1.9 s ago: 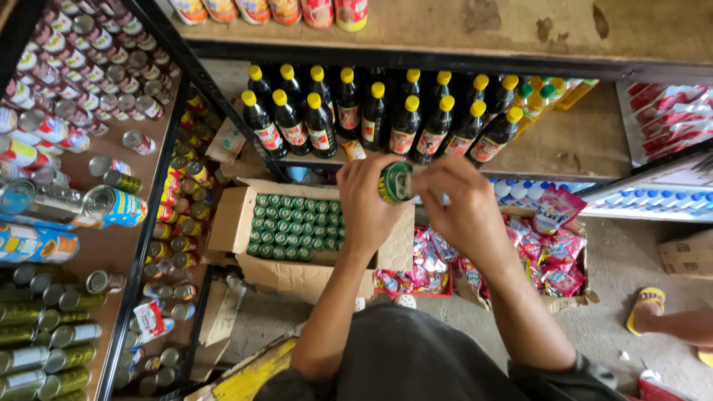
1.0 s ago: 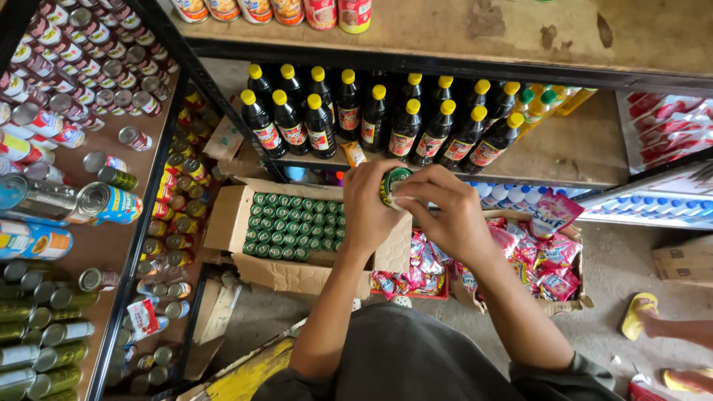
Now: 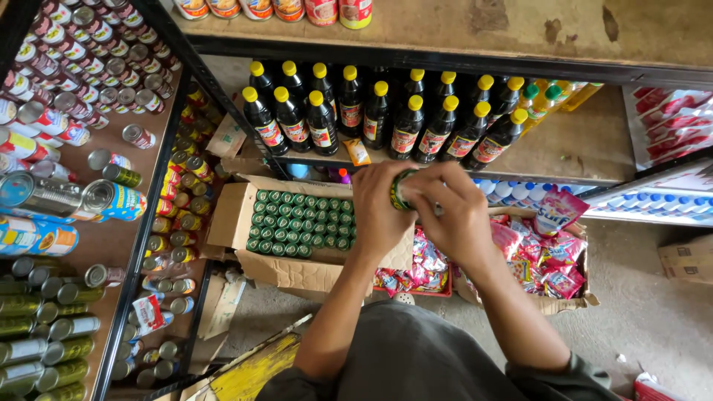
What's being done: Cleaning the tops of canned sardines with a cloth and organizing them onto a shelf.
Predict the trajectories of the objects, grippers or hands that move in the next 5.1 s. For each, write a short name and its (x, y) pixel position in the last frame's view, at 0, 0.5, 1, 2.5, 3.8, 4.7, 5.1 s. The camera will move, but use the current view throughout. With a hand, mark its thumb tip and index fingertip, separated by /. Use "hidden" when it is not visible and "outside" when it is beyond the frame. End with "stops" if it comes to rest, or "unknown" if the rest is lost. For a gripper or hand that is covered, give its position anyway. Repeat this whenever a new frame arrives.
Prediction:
green sardine can: (401, 189) (399, 187) (400, 187) (417, 199) (438, 205) (430, 204) (425, 201)
small whitish cloth: (430, 203) (414, 186) (416, 189) (467, 198) (481, 221) (469, 215) (456, 229)
left hand: (421, 192)/(415, 168) (414, 198)/(409, 166) (420, 193)/(414, 165) (432, 187)/(394, 152) (421, 180)/(427, 184) (414, 180)/(423, 184) (414, 182)/(428, 186)
right hand: (407, 186)/(403, 186) (408, 179)/(409, 180) (412, 185)/(411, 187) (472, 194)/(476, 189) (488, 218)/(482, 227) (475, 211)/(471, 219) (463, 228)/(459, 235)

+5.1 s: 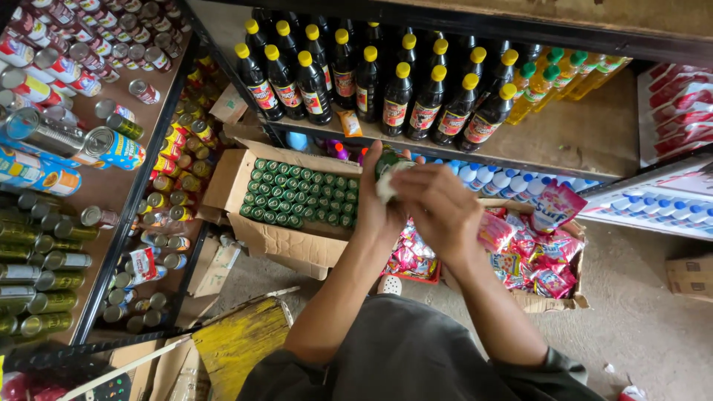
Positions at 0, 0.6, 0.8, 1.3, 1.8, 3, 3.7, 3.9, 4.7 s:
green sardine can: (391, 172) (394, 175) (390, 181) (393, 175) (354, 172) (322, 218) hidden hidden hidden
small whitish cloth: (390, 182) (387, 191) (404, 179) (376, 199) (379, 187) hidden (315, 171) (337, 107) outside
left hand: (380, 149)/(398, 157) (379, 149)/(391, 155) (377, 152)/(379, 156) (375, 148)/(397, 160) (351, 149)/(355, 149) (317, 225)/(316, 211) (315, 174)/(310, 156) (345, 108)/(340, 80) outside
right hand: (399, 182)/(391, 187) (395, 190)/(386, 198) (410, 176)/(405, 186) (384, 199)/(379, 207) (380, 185)/(374, 174) (327, 226)/(319, 217) (321, 181)/(316, 170) (343, 103)/(342, 93) outside

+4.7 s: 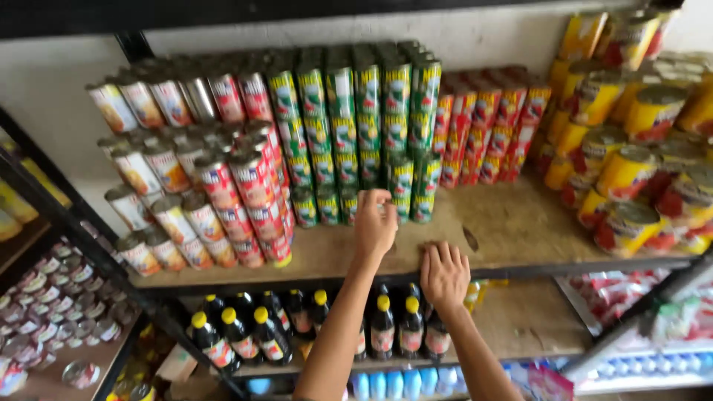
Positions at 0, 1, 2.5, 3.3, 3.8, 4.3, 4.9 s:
small whitish cloth: (384, 208) (385, 328) (348, 373) (350, 346) (356, 360) (334, 333) (340, 348)
green sardine can: (400, 176) (393, 299) (336, 361) (355, 332) (347, 344) (334, 358) (340, 353)
left hand: (390, 205)/(389, 200) (395, 338)/(379, 289) (341, 376)/(346, 357) (357, 374)/(357, 346) (348, 373)/(351, 364) (327, 346)/(332, 330) (332, 356)/(337, 340)
right hand: (424, 254)/(423, 250) (411, 292)/(396, 279) (364, 362)/(354, 326) (379, 328)/(362, 307) (377, 352)/(362, 331) (362, 342)/(338, 334) (366, 342)/(353, 324)

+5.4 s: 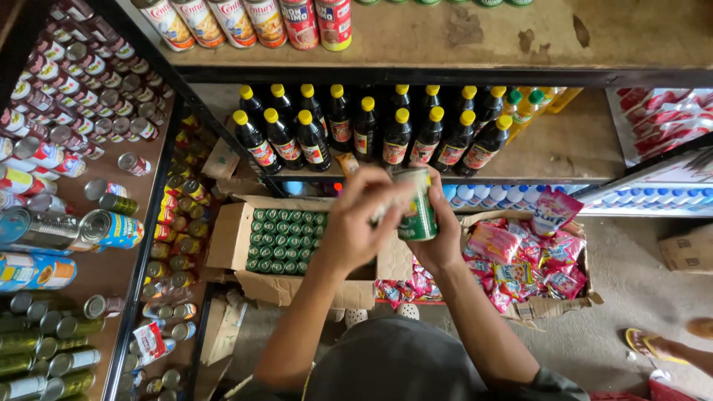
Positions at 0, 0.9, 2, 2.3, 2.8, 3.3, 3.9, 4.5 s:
small whitish cloth: (396, 200) (414, 206) (431, 210) (428, 203) (444, 208) (450, 212) (431, 182) (416, 166)
green sardine can: (414, 205) (427, 190) (428, 182) (429, 191) (439, 174) (439, 176) (428, 196) (417, 196)
left hand: (400, 201)/(408, 187) (418, 211)/(426, 203) (424, 216)/(437, 207) (417, 207)/(430, 200) (431, 214)/(446, 205) (437, 216)/(449, 209) (421, 186)/(431, 176) (409, 172)/(420, 159)
right hand: (434, 193)/(417, 171) (450, 177)/(432, 156) (453, 172)/(440, 147) (455, 180)/(439, 148) (463, 171)/(452, 140) (462, 171)/(453, 139) (456, 185)/(434, 166) (440, 184)/(424, 164)

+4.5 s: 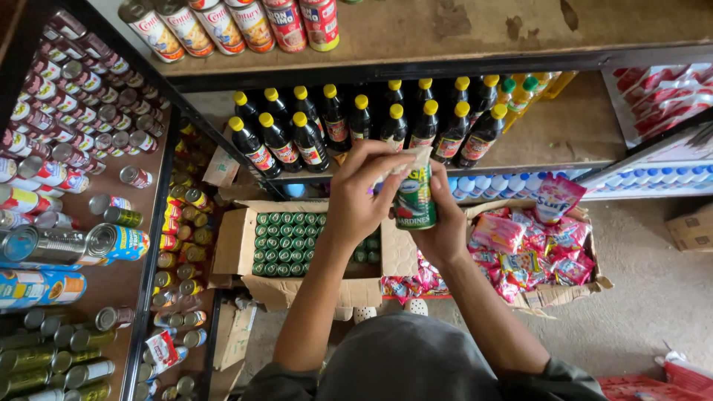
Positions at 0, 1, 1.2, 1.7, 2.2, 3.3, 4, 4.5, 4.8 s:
small whitish cloth: (410, 163) (407, 191) (415, 183) (405, 174) (392, 175) (418, 182) (430, 193) (431, 188) (434, 203)
green sardine can: (413, 193) (420, 181) (415, 189) (413, 189) (414, 194) (418, 187) (420, 169) (425, 181) (424, 180)
left hand: (403, 169)/(413, 155) (413, 192)/(424, 181) (407, 190)/(418, 179) (401, 181)/(410, 167) (393, 178)/(401, 166) (409, 190)/(416, 180) (425, 202)/(433, 191) (420, 196)/(433, 188) (421, 209)/(433, 202)
right hand: (436, 180)/(419, 161) (443, 175)/(423, 156) (438, 181)/(423, 161) (433, 181)/(422, 150) (435, 184)/(422, 150) (440, 169)/(412, 155) (447, 165)/(416, 153) (449, 171)/(423, 164) (446, 172)/(416, 162)

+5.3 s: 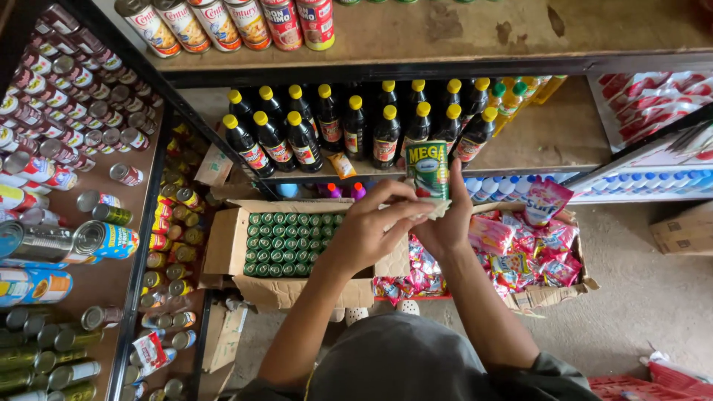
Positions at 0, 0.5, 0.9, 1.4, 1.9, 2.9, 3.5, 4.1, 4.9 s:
small whitish cloth: (435, 208) (428, 197) (433, 200) (428, 182) (415, 167) (398, 183) (384, 170) (387, 181) (422, 181)
green sardine can: (428, 174) (420, 186) (423, 185) (419, 187) (415, 201) (423, 195) (410, 191) (414, 187) (420, 190)
left hand: (421, 217)/(434, 208) (414, 203)/(427, 195) (422, 206)/(430, 201) (418, 191)/(428, 183) (412, 176)/(417, 160) (396, 195)/(399, 179) (393, 180)/(396, 171) (389, 187)/(389, 165) (417, 188)/(427, 180)
right hand: (463, 159)/(414, 158) (450, 169)/(411, 168) (451, 180)/(434, 163) (448, 179)/(419, 178) (443, 183)/(417, 169) (390, 211)/(420, 168) (400, 194)/(409, 154) (410, 192)/(418, 153) (405, 193)/(417, 145)

